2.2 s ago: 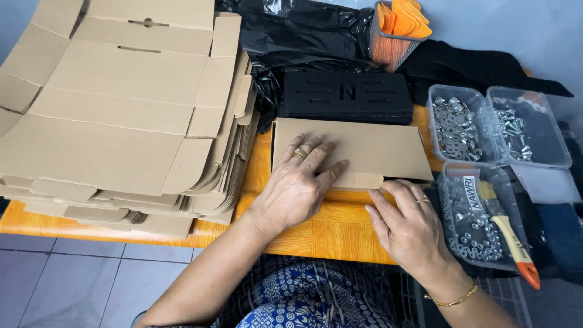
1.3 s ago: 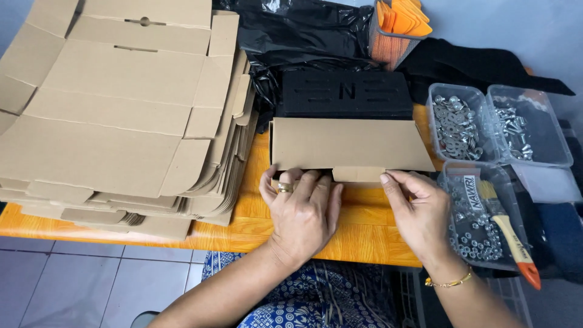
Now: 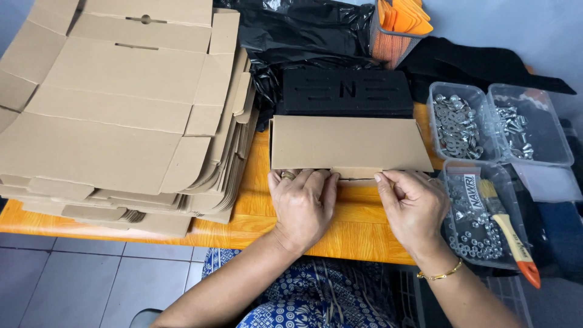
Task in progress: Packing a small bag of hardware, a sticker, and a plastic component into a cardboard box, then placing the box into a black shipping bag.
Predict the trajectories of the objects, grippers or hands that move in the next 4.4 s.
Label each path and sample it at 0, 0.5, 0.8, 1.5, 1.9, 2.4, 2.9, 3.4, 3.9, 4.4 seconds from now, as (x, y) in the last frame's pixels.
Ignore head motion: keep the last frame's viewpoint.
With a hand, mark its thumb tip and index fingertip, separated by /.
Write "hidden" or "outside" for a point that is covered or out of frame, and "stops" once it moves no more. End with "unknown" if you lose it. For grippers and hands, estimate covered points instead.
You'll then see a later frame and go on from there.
left hand: (334, 177)/(329, 181) (336, 177)/(328, 183) (334, 177)/(326, 182) (333, 178)/(329, 182) (334, 177)/(327, 183) (332, 185)/(337, 187) (332, 184)/(337, 184) (334, 190)/(344, 183) (335, 188)/(343, 185) (333, 188)/(346, 169)
right hand: (378, 172)/(380, 176) (369, 185)/(370, 182) (364, 192)/(361, 181) (367, 183)/(370, 175) (358, 175)/(353, 161) stops

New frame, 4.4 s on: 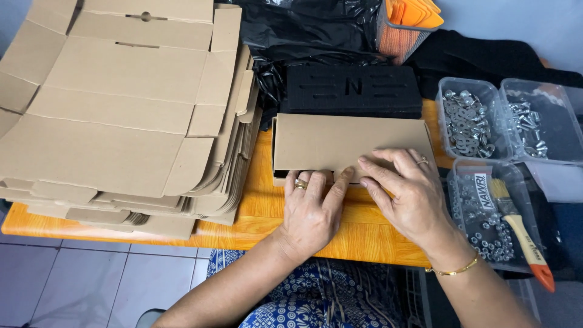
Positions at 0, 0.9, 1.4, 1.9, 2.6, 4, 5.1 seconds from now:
left hand: (338, 190)/(351, 171) (341, 188)/(347, 185) (338, 186)/(345, 186) (341, 190)/(351, 186) (341, 191)/(350, 187) (332, 179)/(344, 169) (334, 181)/(344, 174)
right hand: (365, 178)/(358, 162) (365, 179)/(358, 162) (366, 177)/(359, 163) (367, 173)/(360, 163) (368, 171)/(363, 161) (383, 177)/(386, 178) (379, 185)/(378, 183)

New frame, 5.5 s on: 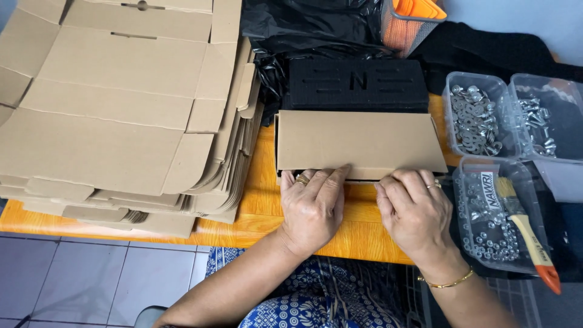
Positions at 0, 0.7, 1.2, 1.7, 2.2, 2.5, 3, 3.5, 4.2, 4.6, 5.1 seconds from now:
right hand: (378, 183)/(380, 182) (377, 181)/(381, 180) (376, 187)/(376, 183) (376, 183)/(378, 183) (377, 181)/(377, 162) (375, 182)/(375, 167) stops

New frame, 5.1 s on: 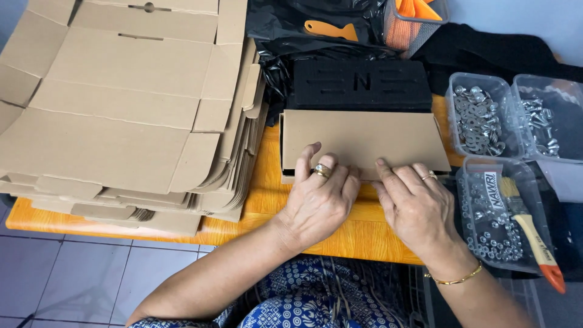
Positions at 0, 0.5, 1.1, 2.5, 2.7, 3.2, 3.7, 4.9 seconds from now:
left hand: (350, 176)/(351, 176) (357, 170)/(352, 175) (367, 178)/(357, 175) (363, 176)/(359, 181) (362, 177)/(359, 183) (366, 180)/(363, 180) (329, 134)/(300, 109) (313, 139)/(276, 98)
right hand: (377, 182)/(377, 167) (375, 182)/(376, 166) (370, 182)/(378, 167) (388, 180)/(382, 171) (387, 179)/(382, 173) (384, 178)/(381, 165) (411, 165)/(452, 138) (407, 163)/(456, 129)

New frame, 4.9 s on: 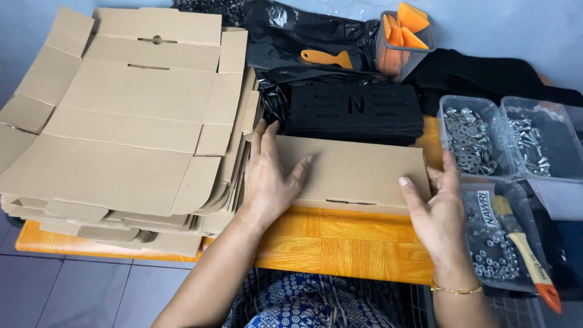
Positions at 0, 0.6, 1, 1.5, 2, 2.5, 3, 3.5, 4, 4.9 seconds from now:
left hand: (311, 162)/(276, 124) (309, 161)/(280, 133) (307, 158)/(272, 129) (337, 189)/(286, 131) (334, 184)/(325, 141) (333, 184)/(327, 142) (322, 163)/(295, 138) (317, 166)/(282, 123) (323, 175)/(280, 125) (332, 177)/(328, 140)
right hand: (402, 184)/(447, 151) (397, 178)/(435, 144) (404, 179)/(439, 155) (397, 183)/(431, 156) (318, 224)/(337, 176) (321, 217)/(337, 172) (393, 176)/(440, 148) (400, 172)/(439, 143) (401, 170)/(434, 143) (337, 216)/(348, 174)

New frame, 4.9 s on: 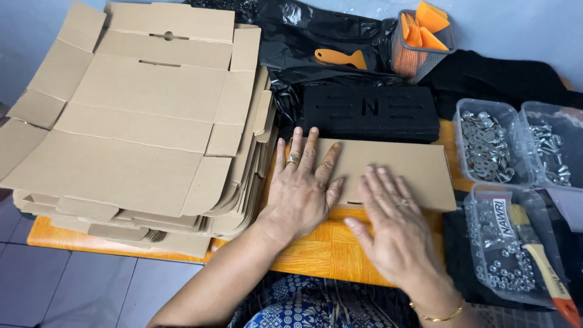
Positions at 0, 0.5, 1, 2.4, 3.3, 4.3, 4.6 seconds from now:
folded brown cardboard box: (368, 174) (369, 175) (358, 186) (356, 186) (359, 186) (358, 184) (364, 187)
left hand: (345, 180)/(341, 142) (344, 182)/(340, 143) (347, 232)/(325, 151) (340, 226)/(328, 154) (348, 215)/(342, 151) (350, 206)/(336, 147) (334, 177)/(325, 141)
right hand: (348, 221)/(361, 178) (338, 192)/(350, 151) (394, 194)/(415, 161) (389, 185)/(422, 159) (412, 189)/(445, 174) (392, 182)/(427, 159) (304, 217)/(314, 166)

